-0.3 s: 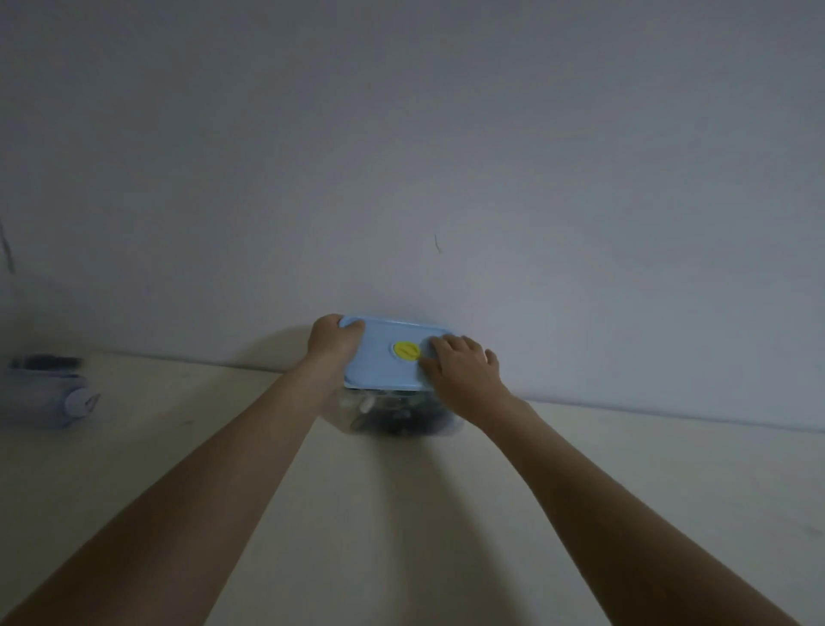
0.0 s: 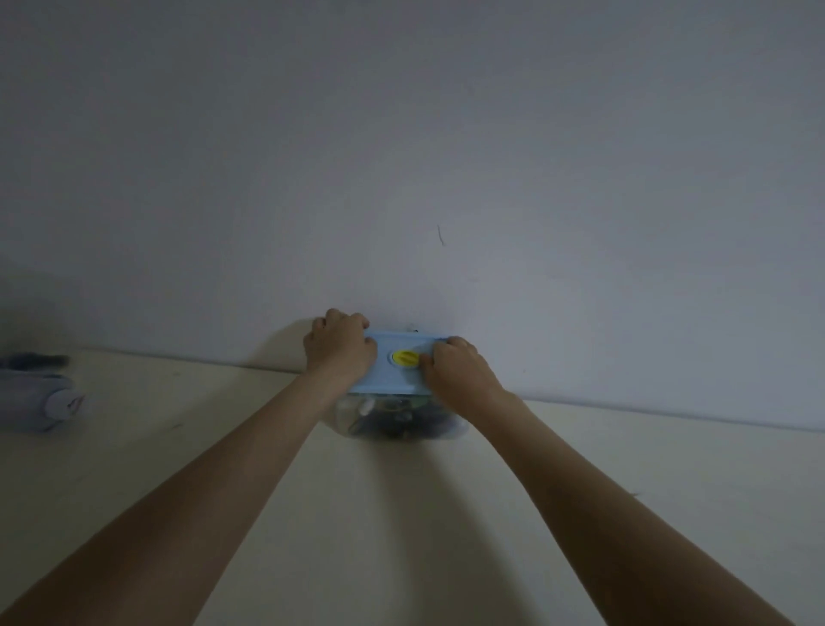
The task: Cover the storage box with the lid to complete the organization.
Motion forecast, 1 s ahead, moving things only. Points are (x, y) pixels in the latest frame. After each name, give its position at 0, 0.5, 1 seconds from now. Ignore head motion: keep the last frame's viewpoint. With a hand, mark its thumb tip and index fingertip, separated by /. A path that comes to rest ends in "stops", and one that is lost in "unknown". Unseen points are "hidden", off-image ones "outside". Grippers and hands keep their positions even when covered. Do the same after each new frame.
left hand: (364, 330)/(361, 315) (396, 346)/(394, 348) (398, 346)/(403, 338)

